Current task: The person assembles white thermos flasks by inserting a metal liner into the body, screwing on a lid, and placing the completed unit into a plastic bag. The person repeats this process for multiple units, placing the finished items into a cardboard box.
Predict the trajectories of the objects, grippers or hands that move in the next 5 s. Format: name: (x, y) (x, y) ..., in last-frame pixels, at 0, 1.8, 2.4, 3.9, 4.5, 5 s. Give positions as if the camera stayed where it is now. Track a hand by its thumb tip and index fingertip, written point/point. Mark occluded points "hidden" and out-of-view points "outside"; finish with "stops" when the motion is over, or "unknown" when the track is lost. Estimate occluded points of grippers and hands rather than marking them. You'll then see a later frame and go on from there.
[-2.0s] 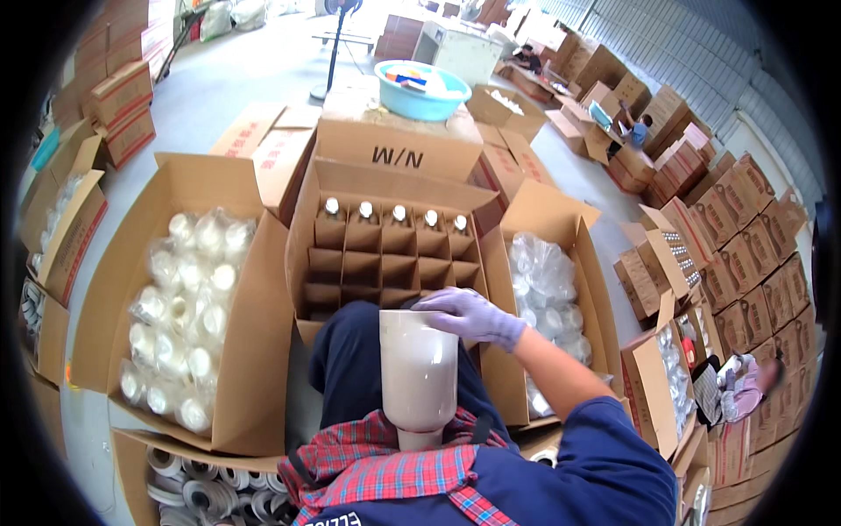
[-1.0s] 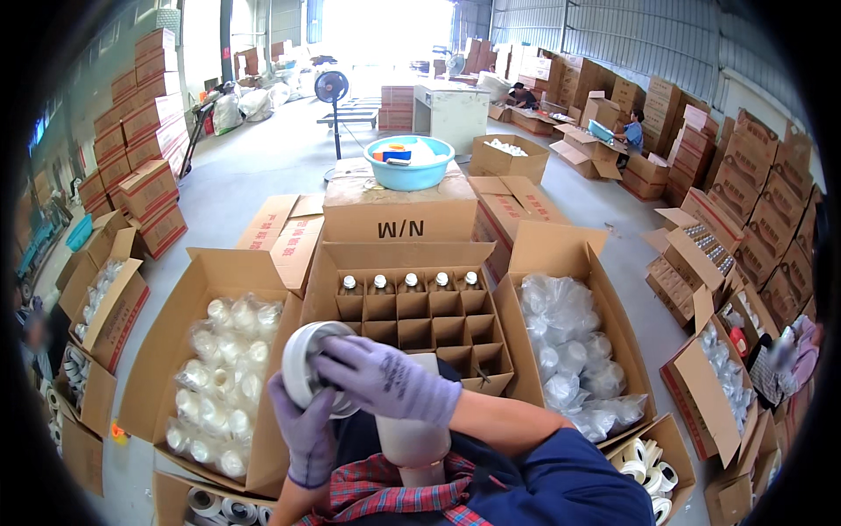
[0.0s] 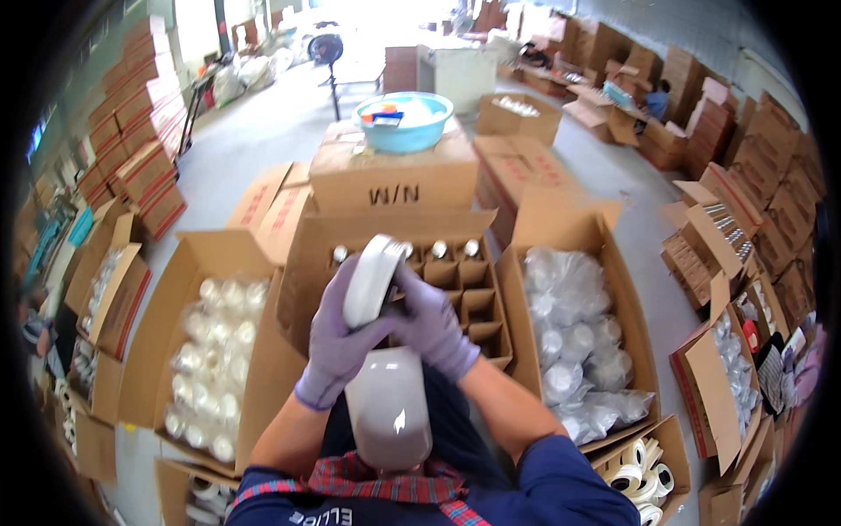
white thermos flask: (389, 408) (383, 376) (379, 391) (391, 395) (393, 395) (382, 390)
round gray thermos base cap: (373, 281) (372, 310) (371, 332) (385, 342) (396, 339) (379, 336)
left hand: (381, 321)/(346, 256) (343, 339)/(352, 328) (345, 323)/(368, 309) (354, 335)/(373, 338) (378, 359)/(392, 344) (345, 342)/(368, 345)
right hand: (376, 311)/(384, 260) (406, 378)/(382, 329) (391, 356)/(386, 311) (414, 346)/(406, 331) (409, 328)/(395, 330) (392, 350)/(399, 333)

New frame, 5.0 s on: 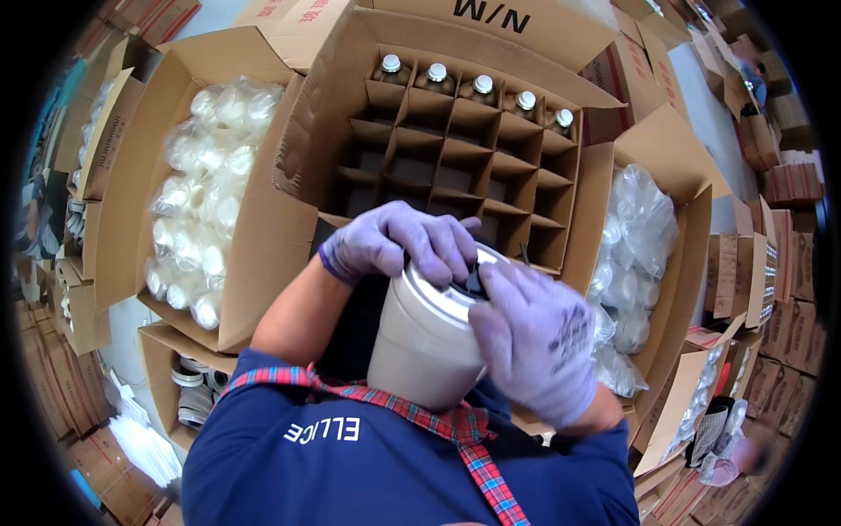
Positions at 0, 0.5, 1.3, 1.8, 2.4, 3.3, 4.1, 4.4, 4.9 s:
white thermos flask: (428, 342) (446, 345) (413, 360) (399, 391) (439, 385) (409, 309) (432, 335) (419, 344) (419, 344)
round gray thermos base cap: (457, 279) (479, 279) (437, 343) (457, 417) (505, 402) hidden hidden hidden hidden
small metal pronged tool: (524, 252) hidden hidden (482, 445) (527, 396) (533, 263) (538, 270) stops
clear plastic bag: hidden hidden hidden hidden hidden hidden (572, 307) (480, 125) (400, 115)
left hand: (399, 286)/(435, 291) (434, 315)/(468, 280) (387, 304)/(403, 285) (476, 351)/(460, 358) (416, 403)/(402, 398) (417, 326)/(406, 268) (445, 325)/(493, 236) (487, 79)/(468, 27) (361, 140)/(307, 72)
right hand: (472, 314)/(484, 272) (515, 287)/(495, 252) (513, 255)/(523, 258) (509, 478)/(499, 473) (523, 396)/(536, 395) (516, 256)/(531, 251) (590, 253)/(609, 240) (619, 194)/(644, 124) (510, 137)/(510, 121)

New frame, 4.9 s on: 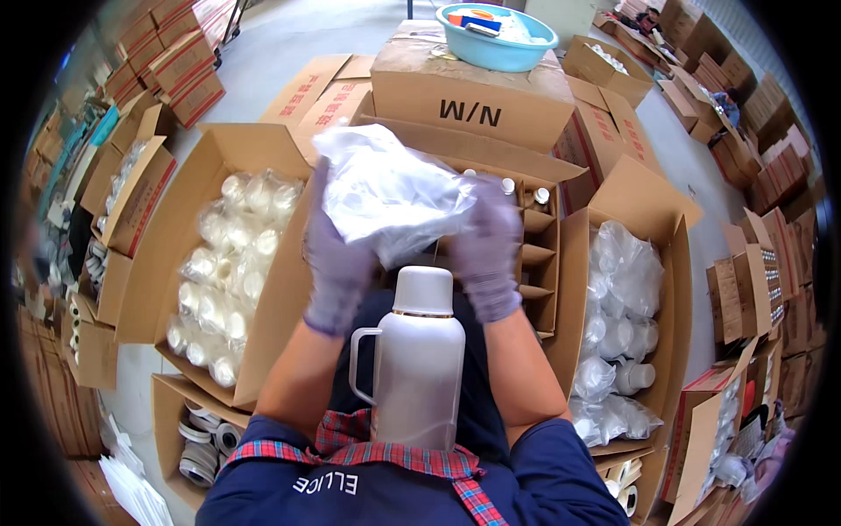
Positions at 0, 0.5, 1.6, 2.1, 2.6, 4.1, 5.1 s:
white thermos flask: (418, 375) (418, 375) (418, 375) (569, 398) (618, 389) hidden hidden
white thermos flask: hidden hidden hidden hidden hidden (428, 342) (457, 317)
clear plastic bag: (392, 195) (400, 281) (429, 360) (569, 396) (622, 387) hidden hidden
shiny silver thermos liner: (507, 188) (507, 188) (507, 188) (507, 188) (507, 188) (507, 188) (445, 207)
left hand: (366, 215)/(326, 165) (355, 305)/(362, 283) (336, 439)/(339, 418) (412, 433)/(427, 395) (431, 375)/(451, 357) (393, 349)/(371, 331) (408, 191)/(443, 191)
right hand: (469, 201)/(469, 190) (475, 299)/(468, 295) (498, 445)/(487, 431) (615, 394)/(617, 370) (594, 365)/(593, 364) (490, 325)/(485, 300) (463, 261)/(475, 203)

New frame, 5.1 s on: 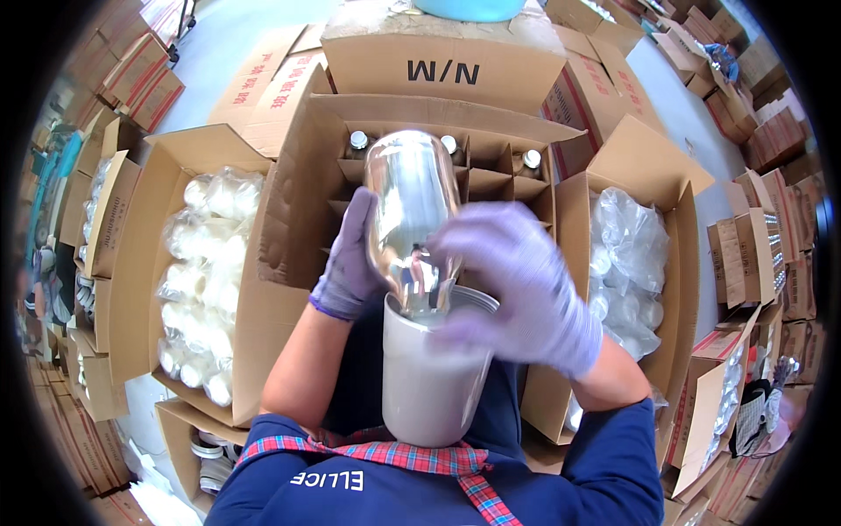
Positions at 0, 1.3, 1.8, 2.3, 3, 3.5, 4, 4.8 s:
white thermos flask: (436, 371) (499, 406) (534, 383) (535, 409) (525, 386) (505, 400) (450, 399) (416, 427)
white thermos cup lid: hidden (393, 431) (432, 483) outside (368, 398) (385, 413) (397, 437) (414, 466)
left hand: (367, 195)/(415, 182) (378, 446)/(380, 402) (455, 502)/(450, 471) outside (372, 431)/(363, 368) (386, 433)/(392, 396) (407, 466)/(411, 465) (259, 468)/(243, 459)
right hand: (441, 292)/(450, 218) (534, 427)/(542, 403) (537, 397)/(539, 374) (545, 398)/(543, 377) (575, 388)/(560, 374) (562, 408)/(556, 389) (529, 337)/(536, 294) (492, 379)/(495, 333)

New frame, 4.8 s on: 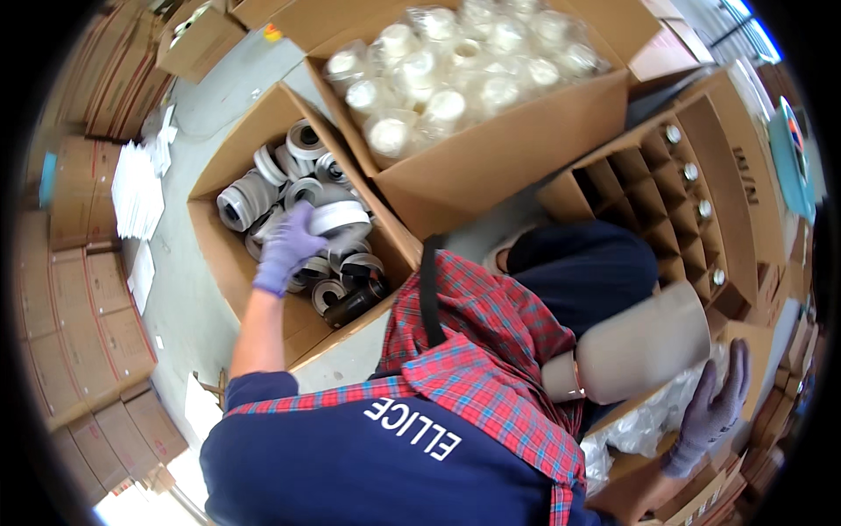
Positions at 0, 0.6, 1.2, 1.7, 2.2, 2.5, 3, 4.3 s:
round gray thermos base cap: (339, 224) (713, 336) (761, 288) (762, 279) (764, 287) (767, 265) (770, 241) (722, 307)
left hand: (330, 242)/(321, 219) (664, 342)/(717, 250) (721, 331)/(765, 255) (730, 314)/(764, 245) (731, 298)/(761, 258) (737, 277)/(774, 246) (738, 260)/(763, 206) (687, 202)/(689, 204)
right hand: (712, 366)/(732, 345) (728, 331)/(748, 290) (753, 307)/(765, 280) (748, 294)/(765, 270) (753, 291)/(764, 282) (769, 274)/(766, 250) (755, 260)/(772, 254) (727, 350)/(731, 312)

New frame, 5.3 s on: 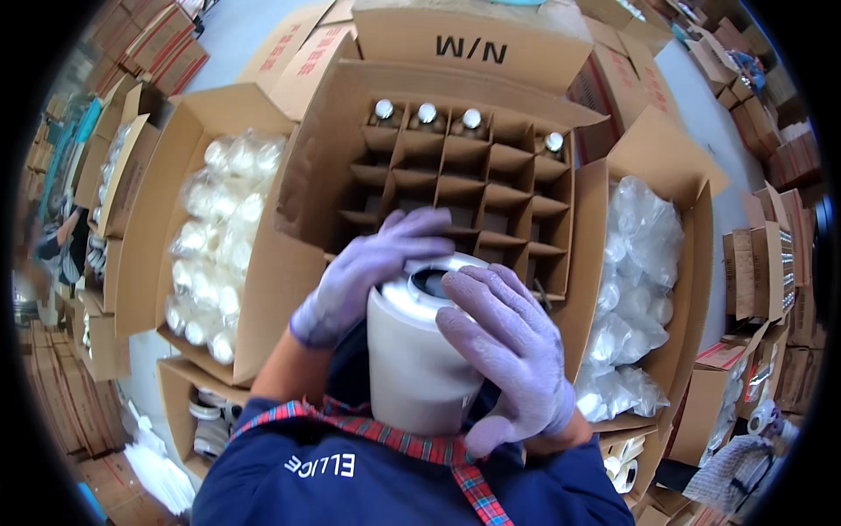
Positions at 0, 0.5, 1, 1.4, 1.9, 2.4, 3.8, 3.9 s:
white thermos flask: (420, 366) (422, 400) (416, 396) (401, 414) (447, 416) (393, 418) (424, 340) (429, 346)
round gray thermos base cap: (434, 285) (449, 390) (436, 380) (464, 437) (509, 425) (453, 440) hidden hidden
small metal pronged tool: (538, 287) (538, 287) (560, 264) (479, 461) (530, 423) (497, 461) (545, 269) (547, 273)
left hand: (385, 263)/(436, 230) (391, 364)/(392, 362) (392, 336)/(404, 342) (457, 367)/(461, 369) (415, 420)/(395, 414) (445, 373)/(435, 376) (376, 366)/(359, 351) (391, 366)/(364, 349)
right hand: (474, 369)/(477, 259) (468, 490)/(461, 423) (558, 270)/(561, 270) (517, 475)/(501, 464) (537, 413)/(543, 413) (522, 482)/(512, 472) (530, 272)/(535, 272) (533, 271)/(538, 271)

